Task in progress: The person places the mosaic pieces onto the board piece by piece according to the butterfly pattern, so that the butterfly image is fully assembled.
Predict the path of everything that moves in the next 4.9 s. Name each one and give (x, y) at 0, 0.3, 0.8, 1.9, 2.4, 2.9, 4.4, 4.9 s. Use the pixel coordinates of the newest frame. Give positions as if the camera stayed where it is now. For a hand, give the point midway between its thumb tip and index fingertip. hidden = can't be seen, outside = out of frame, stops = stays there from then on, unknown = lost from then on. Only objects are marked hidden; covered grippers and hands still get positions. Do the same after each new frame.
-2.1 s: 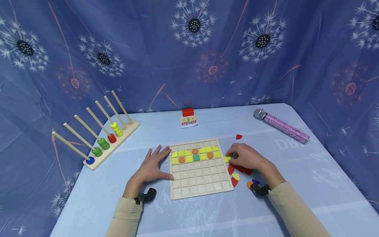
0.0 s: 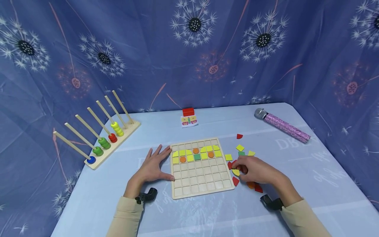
yellow quarter-circle tile: (236, 172) (227, 166) (201, 164) (176, 167) stops
yellow square tile: (229, 157) (229, 157) (229, 157) (229, 157) (229, 157) (229, 157) (222, 154) (201, 158)
right hand: (237, 175) (228, 170) (202, 167) (176, 169) (179, 169) (197, 164) (223, 156) (201, 160)

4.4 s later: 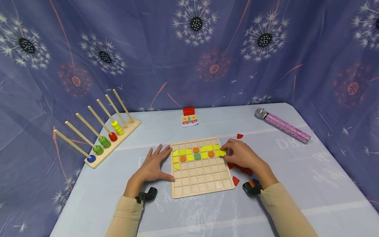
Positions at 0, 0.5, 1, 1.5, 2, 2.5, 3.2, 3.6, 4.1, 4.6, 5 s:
yellow square tile: (223, 153) (201, 158) (189, 162) (185, 166) stops
yellow square tile: (240, 147) (240, 147) (240, 147) (240, 147) (240, 147) (240, 147) (240, 147) (240, 148) (233, 148) (213, 156) (202, 158)
right hand: (223, 155) (201, 159) (189, 164) (185, 167) (186, 166) (207, 156) (241, 147) (241, 150) (234, 150) (213, 158) (203, 160)

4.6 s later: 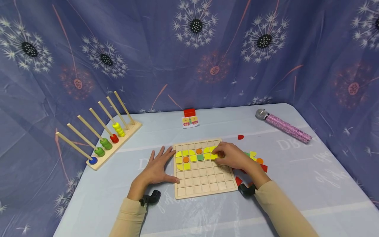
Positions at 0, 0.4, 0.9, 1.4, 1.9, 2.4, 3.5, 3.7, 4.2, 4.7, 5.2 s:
yellow square tile: (214, 157) (203, 159) (194, 163) stops
green square tile: (247, 154) (247, 154) (247, 154) (247, 154) (247, 154) hidden (246, 153) (246, 152) (229, 152) (212, 157) (202, 163)
right hand: (214, 159) (204, 161) (195, 166) (194, 168) (202, 164) (227, 154) (247, 155) (247, 155) (230, 154) (213, 160) (203, 165)

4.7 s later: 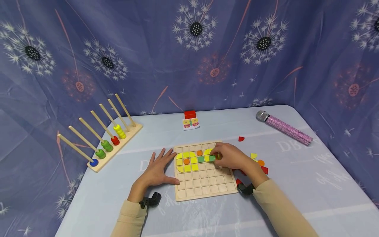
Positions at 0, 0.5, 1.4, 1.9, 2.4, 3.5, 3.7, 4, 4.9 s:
green square tile: (212, 159) (202, 164) stops
yellow square tile: (253, 162) (253, 162) (253, 162) (253, 162) (253, 162) (253, 162) (254, 162) (254, 163) (243, 159)
right hand: (213, 161) (204, 166) (204, 166) (218, 161) (241, 157) (256, 161) (256, 163) (256, 165) (243, 162)

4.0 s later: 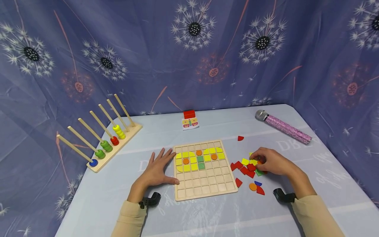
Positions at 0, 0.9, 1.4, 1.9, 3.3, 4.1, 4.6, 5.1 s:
yellow square tile: (253, 162) (242, 158) (227, 160) (213, 163) (209, 165) stops
yellow square tile: (246, 162) hidden hidden hidden hidden (242, 158) (226, 159) (216, 163)
right hand: (255, 164) (243, 161) (228, 162) (215, 165) (238, 159) (242, 160) (226, 161) (216, 166)

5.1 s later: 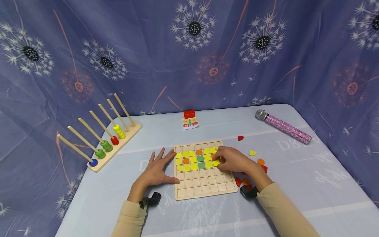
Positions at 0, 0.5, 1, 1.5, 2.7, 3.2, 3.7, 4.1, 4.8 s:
yellow quarter-circle tile: (252, 153) (252, 153) (252, 153) (252, 153) (230, 159) (223, 162) stops
right hand: (216, 166) (216, 165) (238, 155) (252, 156) (229, 161) (222, 165) (223, 164) (230, 165) (238, 168)

